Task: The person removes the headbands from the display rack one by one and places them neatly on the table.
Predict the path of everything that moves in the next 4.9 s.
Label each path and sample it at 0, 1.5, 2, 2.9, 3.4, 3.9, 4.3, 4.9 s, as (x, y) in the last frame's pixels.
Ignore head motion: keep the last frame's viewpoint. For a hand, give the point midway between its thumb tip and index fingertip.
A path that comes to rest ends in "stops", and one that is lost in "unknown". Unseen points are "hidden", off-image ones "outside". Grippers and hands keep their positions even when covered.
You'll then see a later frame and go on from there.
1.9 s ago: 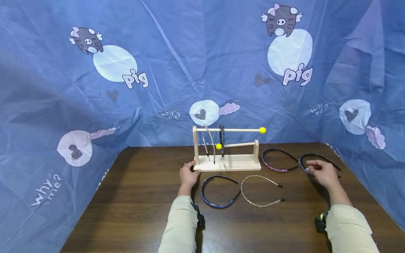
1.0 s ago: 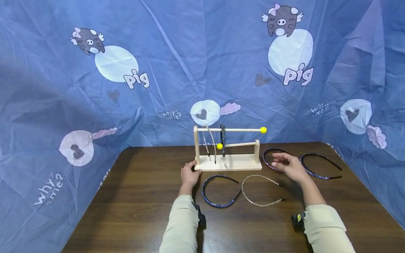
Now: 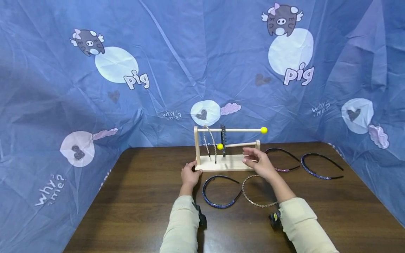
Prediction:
black beaded headband: (223, 138) (223, 138) (223, 138) (226, 130) (229, 126) (243, 121) (255, 121) (271, 125)
right hand: (239, 153) (221, 147) (221, 145) (226, 140) (229, 136) (241, 132) (253, 132) (267, 137)

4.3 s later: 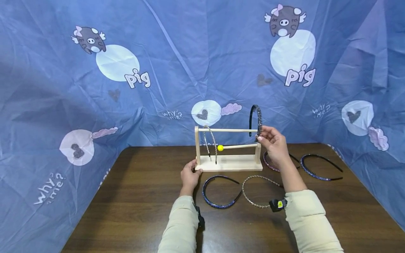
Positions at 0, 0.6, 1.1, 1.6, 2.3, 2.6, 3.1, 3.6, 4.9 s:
black beaded headband: (256, 122) (272, 126) (283, 131) (292, 145) (298, 159) (300, 170) (303, 181) (302, 189) (301, 191)
right hand: (254, 133) (268, 137) (278, 143) (286, 155) (292, 169) (294, 180) (296, 190) (291, 194) (289, 195)

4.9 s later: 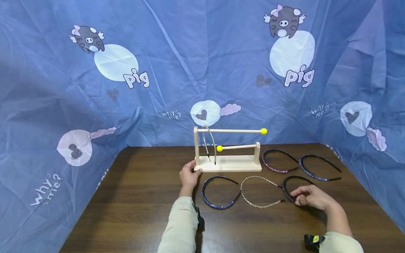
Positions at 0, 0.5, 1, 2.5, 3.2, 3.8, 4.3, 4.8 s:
gold braided headband: (209, 143) (209, 143) (209, 143) (209, 143) (212, 139) (220, 129) (234, 123) (248, 120)
right hand: (288, 195) (275, 179) (257, 171) (213, 145) (214, 146) (222, 140) (234, 136) (245, 134)

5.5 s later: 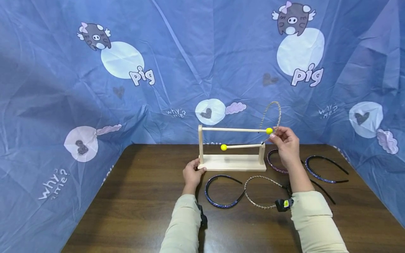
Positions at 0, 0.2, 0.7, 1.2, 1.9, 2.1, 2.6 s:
gold braided headband: (271, 119) (279, 120) (295, 127) (316, 143) (339, 163) (342, 168) (336, 181)
right hand: (266, 132) (272, 133) (287, 139) (302, 153) (317, 175) (320, 181) (324, 196)

